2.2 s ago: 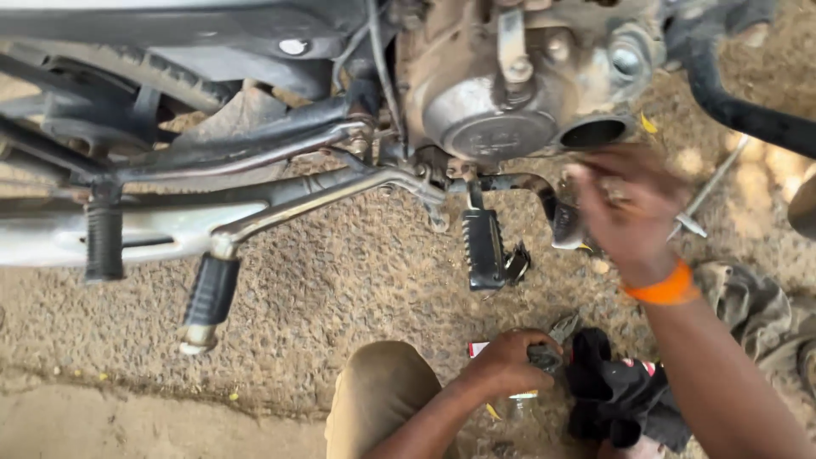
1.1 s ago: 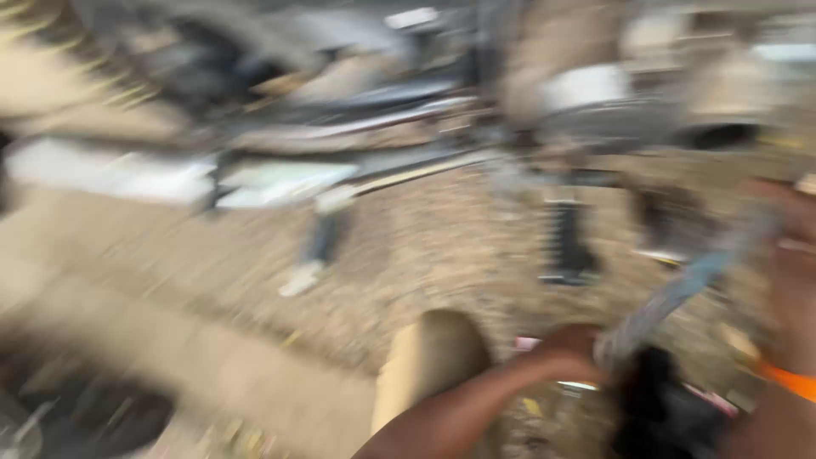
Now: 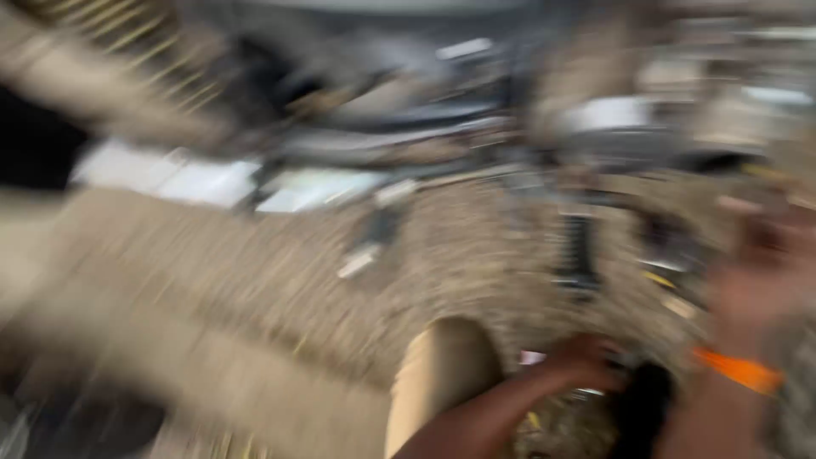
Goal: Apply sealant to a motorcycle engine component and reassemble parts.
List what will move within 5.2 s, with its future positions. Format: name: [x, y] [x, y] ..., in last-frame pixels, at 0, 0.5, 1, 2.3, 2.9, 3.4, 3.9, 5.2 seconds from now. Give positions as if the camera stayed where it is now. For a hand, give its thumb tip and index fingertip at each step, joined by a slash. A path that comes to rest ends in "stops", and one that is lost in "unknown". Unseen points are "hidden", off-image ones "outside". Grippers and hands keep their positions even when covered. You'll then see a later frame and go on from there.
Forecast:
left hand: [619, 388]/[619, 353] [623, 403]/[640, 380] [627, 408]/[639, 382] [633, 401]/[641, 378] [624, 412]/[640, 391] [634, 398]/[645, 377] [635, 406]/[646, 381] [632, 407]/[651, 385]
right hand: [753, 228]/[747, 234] outside outside outside outside outside outside outside

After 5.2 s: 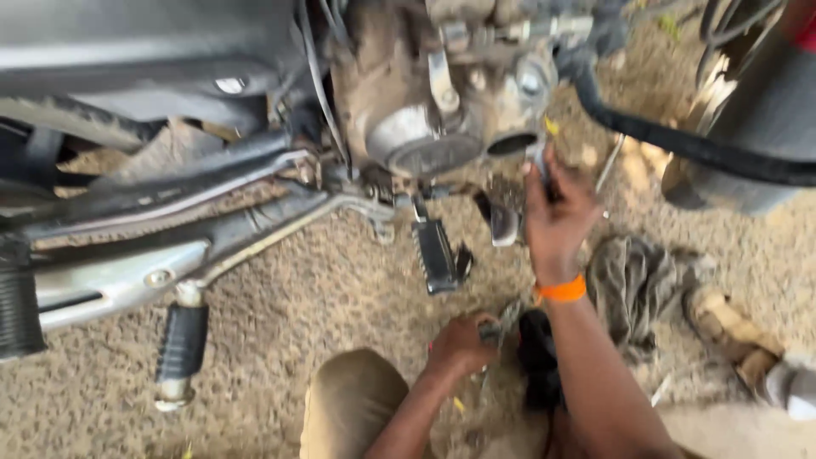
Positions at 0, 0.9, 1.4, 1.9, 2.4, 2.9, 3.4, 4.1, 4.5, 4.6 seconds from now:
long flat metal blade: [543, 172] [543, 163] [554, 165] [544, 243] [618, 182] [591, 222] [586, 212] [593, 216] [578, 213] [591, 222]
round metal oil filter cover: [490, 331] [484, 331] [475, 332] [479, 331] [479, 328] [472, 332] [477, 332] [470, 337] [472, 332] [469, 339]
left hand: [490, 352]/[495, 322] [486, 353]/[488, 323] [485, 350]/[481, 323] [485, 352]/[485, 324] [482, 352]/[482, 319] [474, 352]/[476, 322] [478, 355]/[480, 321] [475, 353]/[476, 320] [472, 353]/[473, 317] [470, 359]/[471, 322]
right hand: [537, 154]/[547, 137] [532, 152]/[547, 129] [544, 156]/[559, 137] [558, 196]/[573, 153] [559, 183]/[552, 183] [528, 175]/[536, 167] [523, 165]/[530, 158] [516, 163]/[526, 154] [502, 172]/[510, 165] [512, 171]/[521, 162]

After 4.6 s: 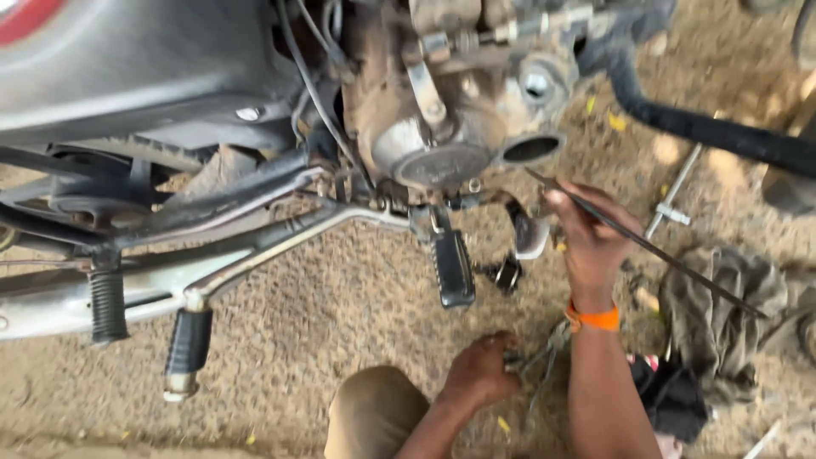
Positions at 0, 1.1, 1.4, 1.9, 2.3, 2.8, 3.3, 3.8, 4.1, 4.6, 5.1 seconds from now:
long flat metal blade: [648, 246] [582, 458] [516, 380] [418, 332] [477, 334] [468, 314] [503, 307] [553, 268] [604, 271] [642, 327] [642, 327]
black cloth with red and white print: [668, 398] [668, 398] [668, 398] [668, 398] [668, 398] [668, 398] [668, 398] [668, 398] [668, 398] [627, 394] [543, 190]
round metal oil filter cover: [511, 360] [538, 344] [550, 346] hidden hidden hidden hidden hidden [572, 329] [565, 328] [548, 328]
left hand: [511, 381]/[516, 342] [536, 370]/[541, 337] [541, 367]/[554, 342] [566, 364]/[578, 334] [566, 362]/[577, 333] [558, 366]/[573, 333] [551, 363]/[564, 332] [553, 367]/[565, 340] [564, 358]/[569, 329] [556, 345]/[568, 316] [544, 344]/[548, 320]
right hand: [553, 187]/[564, 177] [539, 273]/[548, 253] [546, 242]/[551, 216] [520, 218]/[508, 198] [556, 207]/[532, 192] [541, 202]/[535, 195] [553, 201]/[554, 193] [584, 197]/[584, 192] [613, 302]/[624, 298] [652, 374]/[669, 377] [522, 213]/[552, 185]

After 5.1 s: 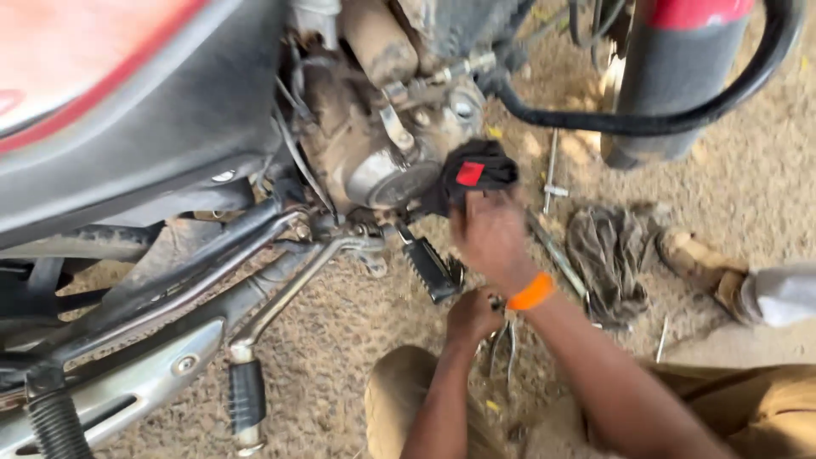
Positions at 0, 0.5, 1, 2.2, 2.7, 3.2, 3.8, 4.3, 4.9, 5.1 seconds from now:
black cloth with red and white print: [472, 175] [457, 184] [470, 174] [543, 351] stops
round metal oil filter cover: [496, 302] [496, 308] [489, 303] [453, 265] [460, 269] [457, 270] [460, 266] [460, 279] [524, 262] [517, 250]
orange oil filter: hidden hidden hidden [473, 296] [474, 161] [472, 155] [476, 151] [463, 154] stops
left hand: [498, 315]/[493, 297] [495, 328]/[494, 303] [495, 316]/[493, 291] [449, 270]/[444, 247] [448, 264]/[452, 248] [436, 269]/[452, 248] [444, 263]/[459, 246] [433, 267]/[455, 248] [481, 252]/[504, 218] [474, 245]/[491, 208]
right hand: [463, 194]/[476, 169] [476, 182]/[491, 185] [549, 229]/[557, 225] [477, 310]/[481, 279] [466, 180]/[491, 153] [460, 169]/[484, 149] [464, 164]/[480, 163] [681, 207]/[682, 196] [585, 271]/[578, 241] [566, 270]/[562, 238]

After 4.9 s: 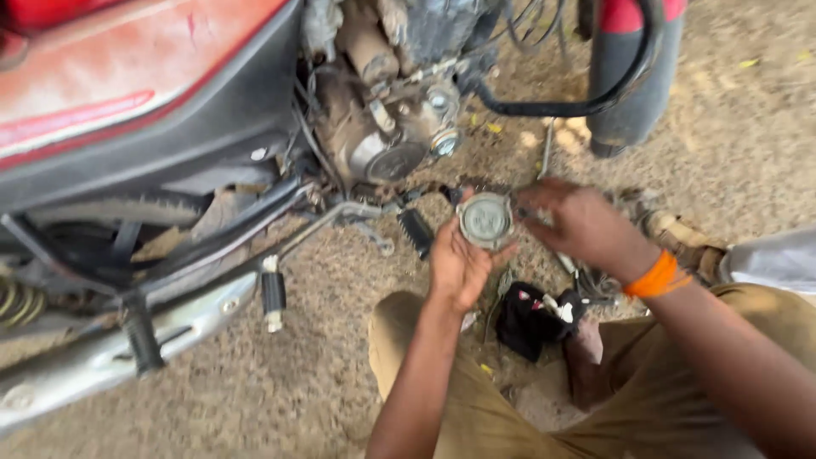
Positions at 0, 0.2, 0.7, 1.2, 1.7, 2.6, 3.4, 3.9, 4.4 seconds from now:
round metal oil filter cover: [486, 219] [478, 209] [464, 202] [460, 196] [455, 166] [453, 146] [445, 144] stops
left hand: [455, 215]/[475, 189] [446, 208]/[462, 180] [433, 204]/[437, 173] [434, 208]/[432, 183] [443, 190]/[437, 182] [429, 153]/[452, 165] [429, 156]/[452, 158] [429, 152]/[447, 155] [443, 144]/[447, 149]
right hand: [527, 221]/[519, 197] [512, 221]/[507, 195] [492, 232]/[491, 215] [488, 206]/[488, 191] [485, 168]/[478, 160] [473, 138]/[468, 125] [454, 136]/[461, 116] [455, 145]/[467, 127] [456, 147]/[476, 137]

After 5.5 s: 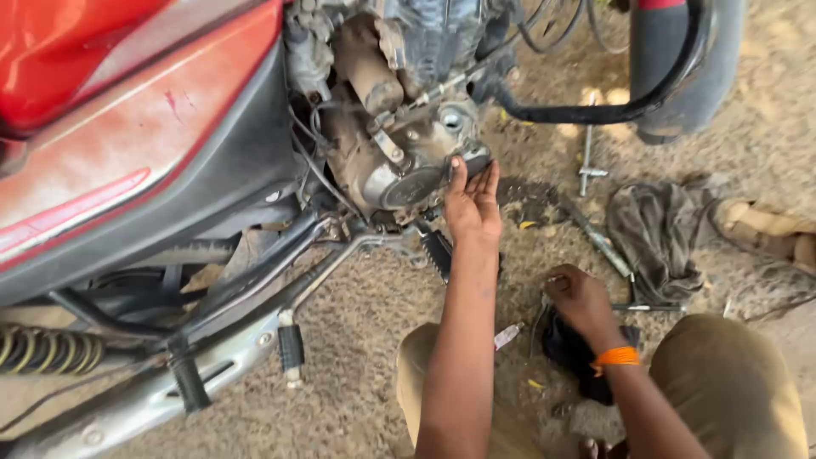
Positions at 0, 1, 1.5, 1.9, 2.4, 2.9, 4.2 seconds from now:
long flat metal blade: [599, 242] [599, 242] [599, 242] [599, 242] [599, 242] [588, 231] [581, 225]
black cloth with red and white print: [576, 357] [576, 357] [576, 357] [566, 362] [570, 386] stops
round metal oil filter cover: [472, 162] [459, 167] [462, 163] [459, 174] [463, 168] [472, 158] [480, 160]
left hand: [453, 164]/[467, 161] [442, 164]/[450, 160] [447, 171]/[455, 163] [443, 176]/[452, 169] [446, 173]/[456, 165] [453, 165]/[466, 158] [461, 167]/[474, 160]
right hand: [547, 287]/[555, 275] [499, 301]/[503, 291] [549, 266]/[550, 267] [542, 350]/[546, 341] [545, 383]/[551, 369] [603, 265]/[614, 258] [586, 233]/[590, 235]

